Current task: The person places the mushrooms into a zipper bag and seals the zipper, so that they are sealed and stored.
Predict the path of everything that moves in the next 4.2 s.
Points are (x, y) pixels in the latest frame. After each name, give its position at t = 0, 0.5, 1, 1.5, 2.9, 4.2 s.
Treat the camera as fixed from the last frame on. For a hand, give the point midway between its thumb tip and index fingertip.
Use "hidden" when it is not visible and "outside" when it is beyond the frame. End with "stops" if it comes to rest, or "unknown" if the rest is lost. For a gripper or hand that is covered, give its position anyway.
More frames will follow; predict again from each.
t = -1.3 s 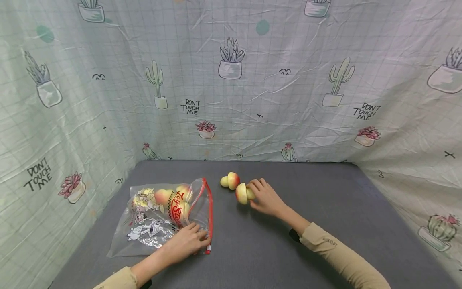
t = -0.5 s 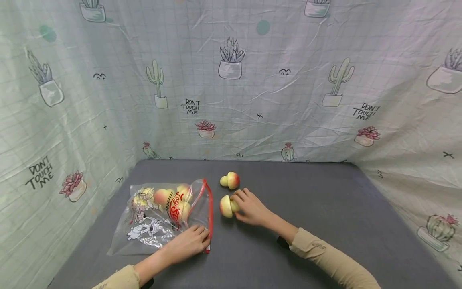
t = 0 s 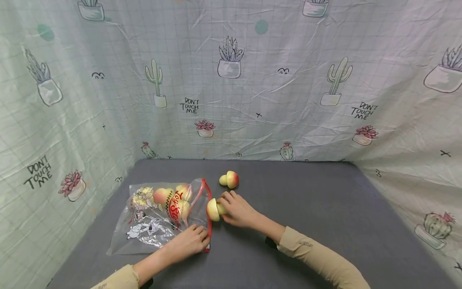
yellow and red toy mushroom: (216, 210) (206, 211) (201, 212) (203, 212) (194, 212) (186, 211)
right hand: (218, 210) (209, 211) (204, 213) (209, 214) (206, 223) (196, 220)

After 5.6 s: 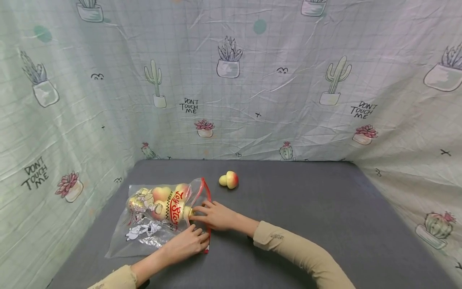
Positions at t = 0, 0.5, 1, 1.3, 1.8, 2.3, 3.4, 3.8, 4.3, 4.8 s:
right hand: (194, 223) (193, 223) (192, 224) (192, 225) (193, 226) (190, 222) (199, 215) (207, 208) (216, 202) (224, 194)

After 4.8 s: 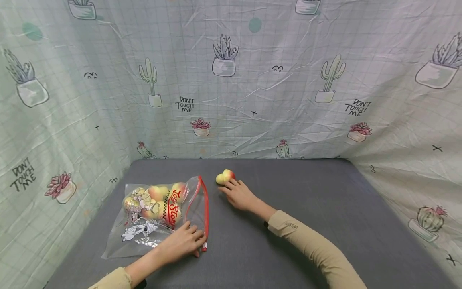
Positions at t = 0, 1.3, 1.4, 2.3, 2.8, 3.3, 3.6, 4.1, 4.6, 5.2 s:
yellow and red toy mushroom: (226, 177) (226, 178) (226, 178) (226, 181) (227, 184) (227, 185) (227, 186) (229, 186) (232, 186) (231, 190)
right hand: (221, 193) (222, 176) (222, 175) (219, 181) (219, 184) (219, 185) (219, 185) (220, 186) (223, 187) (224, 192)

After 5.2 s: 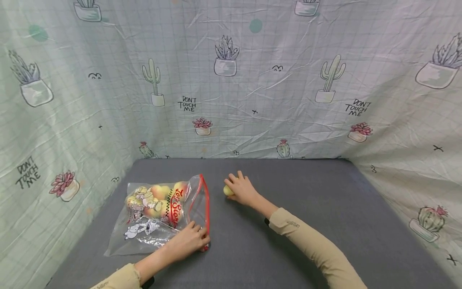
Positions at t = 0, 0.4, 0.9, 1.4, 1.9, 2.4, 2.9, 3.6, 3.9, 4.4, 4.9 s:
yellow and red toy mushroom: (232, 189) (233, 193) (232, 199) (228, 203) (226, 205) (221, 207) (215, 210) (207, 213) (206, 213) stops
right hand: (225, 191) (226, 197) (226, 203) (221, 208) (218, 210) (216, 213) (214, 213) (209, 215) (207, 216) (203, 216) (207, 217)

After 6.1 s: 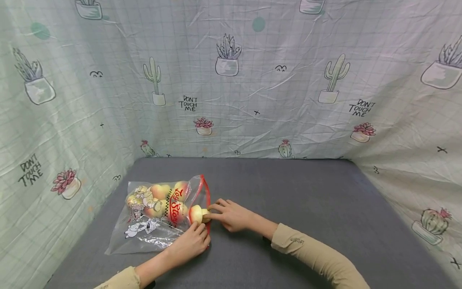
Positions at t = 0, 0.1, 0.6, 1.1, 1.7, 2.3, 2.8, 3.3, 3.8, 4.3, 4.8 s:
yellow and red toy mushroom: (199, 214) (199, 214) (192, 215) (189, 214) (187, 214) (186, 214) (184, 213) (182, 213) stops
right hand: (210, 220) (210, 219) (205, 219) (202, 218) (196, 221) (197, 222) (195, 219) stops

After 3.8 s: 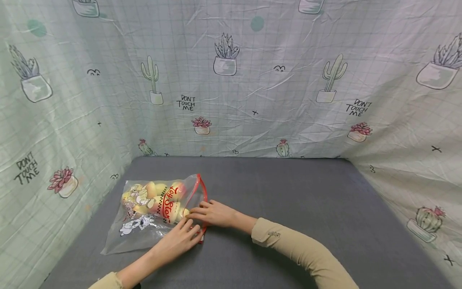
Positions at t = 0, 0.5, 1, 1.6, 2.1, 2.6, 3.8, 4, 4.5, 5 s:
left hand: (196, 236) (196, 237) (194, 239) (195, 239) (194, 238) (190, 232) (190, 225) (190, 224) (184, 230) (189, 229)
right hand: (192, 221) (192, 221) (190, 220) (192, 222) (200, 223) (205, 227) (201, 233) (199, 232) (195, 229) (194, 229)

